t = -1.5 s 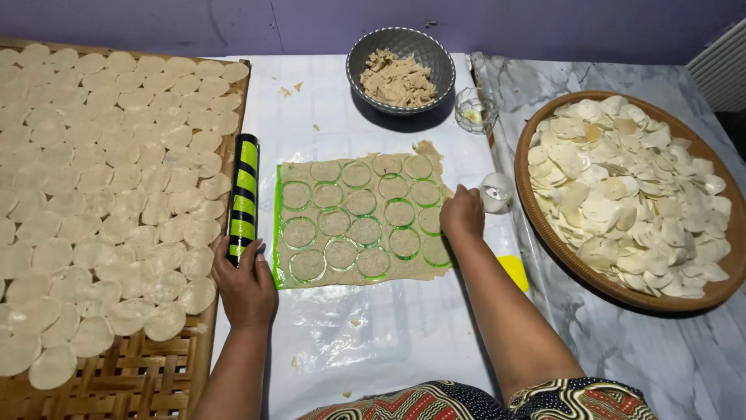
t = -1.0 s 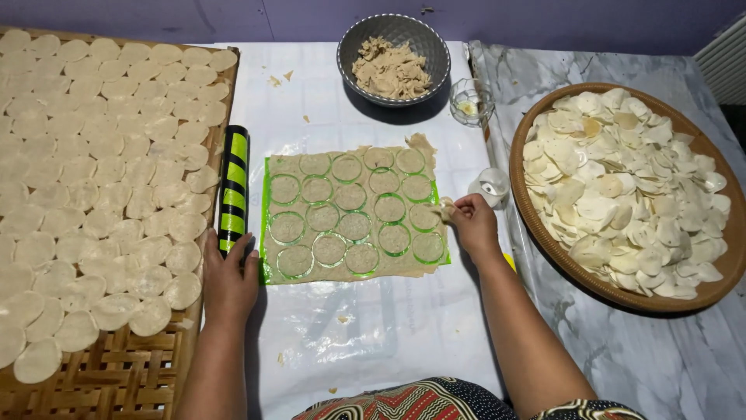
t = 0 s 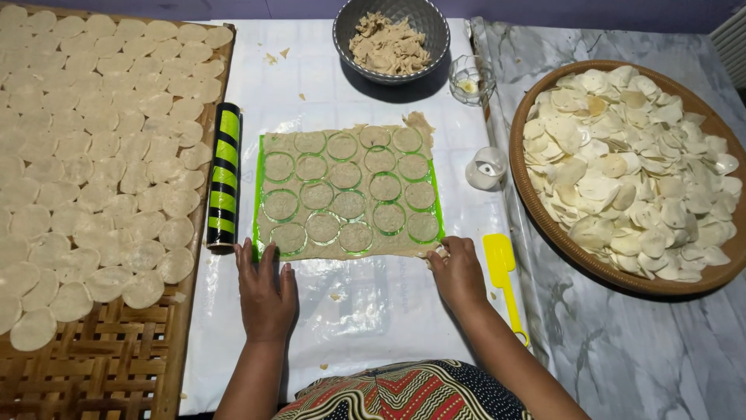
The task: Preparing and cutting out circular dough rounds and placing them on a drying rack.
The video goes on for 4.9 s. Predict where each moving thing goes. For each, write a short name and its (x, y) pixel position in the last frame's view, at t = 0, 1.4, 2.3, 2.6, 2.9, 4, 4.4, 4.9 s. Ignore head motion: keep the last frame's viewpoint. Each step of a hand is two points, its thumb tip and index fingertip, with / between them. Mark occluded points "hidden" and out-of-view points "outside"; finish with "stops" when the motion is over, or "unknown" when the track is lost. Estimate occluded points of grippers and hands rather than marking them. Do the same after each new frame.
clump of dough scraps: (434, 252) (434, 153) (383, 272) (389, 275) (389, 275) (389, 275) (385, 274) (382, 275)
right hand: (432, 256)/(445, 244) (446, 154)/(447, 151) (385, 287)/(385, 268) (421, 220)/(426, 214) (417, 225)/(419, 222) (422, 279)/(429, 254) (400, 289)/(390, 258) (398, 294)/(394, 282)

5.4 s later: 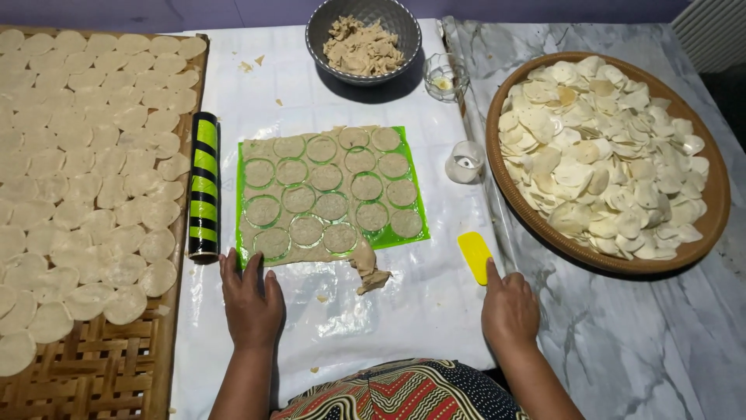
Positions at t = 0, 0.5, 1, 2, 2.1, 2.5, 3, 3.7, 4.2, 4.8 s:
yellow plastic spatula: (478, 260) (435, 257) (433, 252) (428, 248) (425, 247) (418, 225) (353, 280) (298, 285) (309, 281) (320, 278)
thin dough round: (406, 222) (406, 222) (406, 222) (403, 227) (401, 226) (394, 201) (323, 267) (58, 320) outside outside
left hand: (270, 277)/(260, 255) (270, 278)/(260, 256) (270, 276)/(260, 256) (265, 278)/(255, 258) (264, 279)/(252, 258) (213, 278)/(215, 257) (303, 260)/(318, 256) (43, 326)/(36, 316) outside outside
right hand: (494, 291)/(493, 263) (460, 293)/(447, 263) (459, 276)/(441, 256) (460, 273)/(436, 251) (459, 271)/(434, 250) (450, 257)/(428, 230) (407, 299)/(369, 280) (348, 297)/(315, 283) (351, 290)/(323, 280) (362, 291)/(336, 277)

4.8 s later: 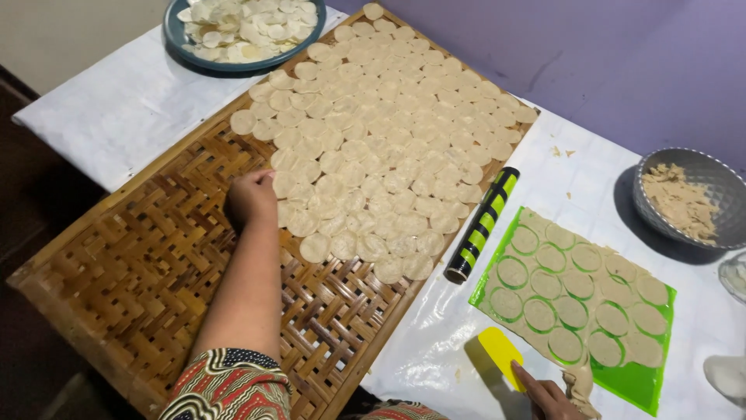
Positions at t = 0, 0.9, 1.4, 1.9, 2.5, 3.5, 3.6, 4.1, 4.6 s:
yellow plastic spatula: (504, 358) (670, 408) (659, 383) (541, 349) (481, 320) (504, 332) (534, 336) (668, 378) (669, 366)
thin dough round: (645, 349) (645, 349) (653, 351) (512, 325) (382, 263) (248, 199) (258, 191) stops
left hand: (265, 178)/(271, 177) (418, 284)/(426, 272) (448, 312)/(457, 298) (478, 291)/(498, 323) (384, 256)/(383, 250) (231, 196)/(233, 200) (236, 193)/(221, 175) (397, 270)/(396, 246) (416, 294)/(417, 267)
right hand: (532, 402)/(515, 369) outside (662, 414)/(663, 393) (563, 400)/(551, 359) (506, 361)/(492, 330) (519, 374)/(516, 345) (544, 377)/(545, 349) (666, 400)/(670, 391) (669, 389)/(671, 381)

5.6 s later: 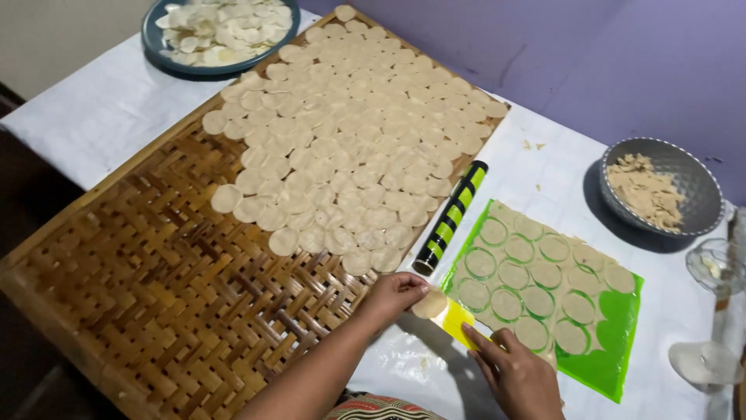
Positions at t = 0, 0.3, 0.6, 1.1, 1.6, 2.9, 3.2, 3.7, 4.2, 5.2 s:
yellow plastic spatula: (459, 323) (454, 312) (462, 321) (469, 323) (589, 326) (645, 300) (505, 296) (440, 298) (465, 315) (531, 321)
thin dough round: (429, 303) (342, 239) (224, 177) (235, 165) hidden hidden hidden (236, 165) hidden hidden
thin dough round: (619, 279) (619, 279) (619, 279) (619, 279) (619, 279) (639, 276) (476, 276) (372, 252) (250, 149) hidden
left hand: (424, 292)/(429, 292) (336, 238)/(335, 231) (216, 182)/(219, 179) (226, 160)/(227, 160) (256, 189)/(241, 166) (421, 291)/(426, 270) (438, 263)/(457, 284) (366, 248)/(369, 245) (244, 149)/(242, 144) (300, 178)/(288, 154)
right hand: (477, 355)/(468, 330) (471, 345)/(468, 320) (480, 350)/(473, 328) (486, 352)/(480, 333) (585, 359)/(596, 346) (640, 322)/(647, 313) (517, 327)/(516, 303) (457, 325)/(454, 304) (479, 340)/(477, 323) (534, 356)/(541, 336)

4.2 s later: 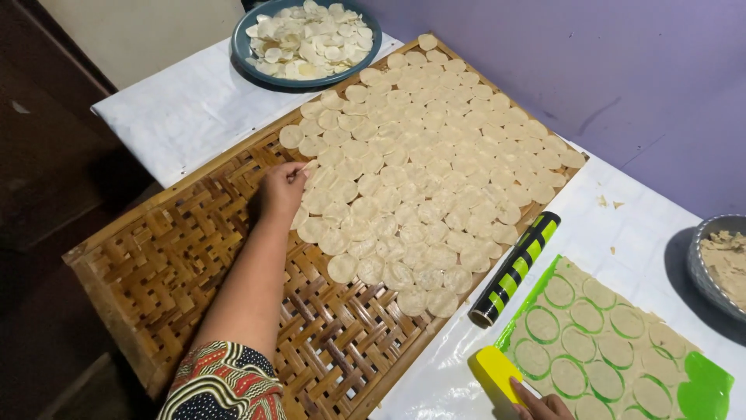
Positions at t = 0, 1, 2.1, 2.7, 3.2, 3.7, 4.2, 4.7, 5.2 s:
yellow plastic spatula: (501, 373) (587, 405) (688, 413) (715, 378) (698, 362) outside outside outside outside
clump of dough scraps: outside outside outside outside outside outside outside (629, 365) (671, 264)
left hand: (306, 174)/(304, 167) (356, 209)/(349, 185) (480, 382)/(488, 362) (481, 382)/(486, 361) (484, 382)/(490, 361) outside/(528, 408) outside (646, 380)/(662, 366) (686, 282)/(692, 262)
right hand: (514, 405)/(514, 384) outside outside (706, 395)/(713, 387) (694, 388)/(712, 371) outside outside outside outside

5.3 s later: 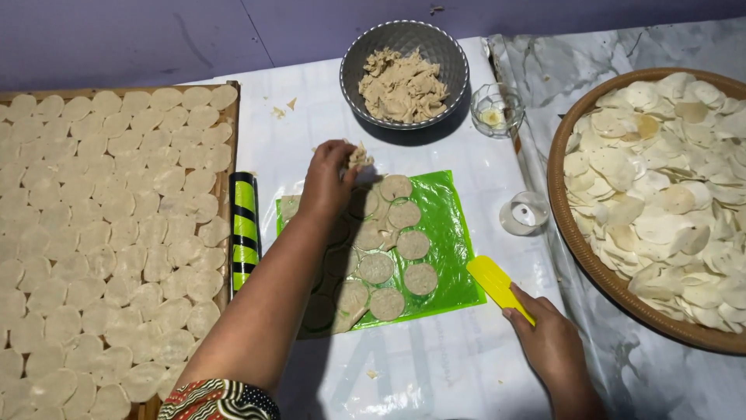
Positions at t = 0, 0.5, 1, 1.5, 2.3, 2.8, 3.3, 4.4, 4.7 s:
yellow plastic spatula: (495, 285) (481, 277) (490, 277) (474, 298) (445, 309) (365, 377) (344, 357) (390, 326) (438, 303)
thin dough round: (420, 279) (420, 279) (420, 279) (420, 279) (422, 287) (336, 361) outside outside outside
clump of dough scraps: (358, 156) (409, 90) hidden hidden hidden hidden hidden hidden hidden
ragged strip of dough: (387, 224) (391, 232) (356, 140) (356, 152) (351, 162) stops
left hand: (356, 171)/(353, 152) (384, 242)/(386, 225) (344, 130)/(338, 120) (350, 163)/(346, 130) (342, 327)/(343, 300) (324, 361)/(328, 352) outside outside outside
right hand: (509, 316)/(514, 289) (495, 310)/(500, 284) (503, 311)/(508, 285) (492, 332)/(492, 305) (459, 342)/(459, 315) (392, 404)/(381, 376) (373, 379)/(361, 354) (405, 365)/(408, 335) (446, 330)/(456, 312)

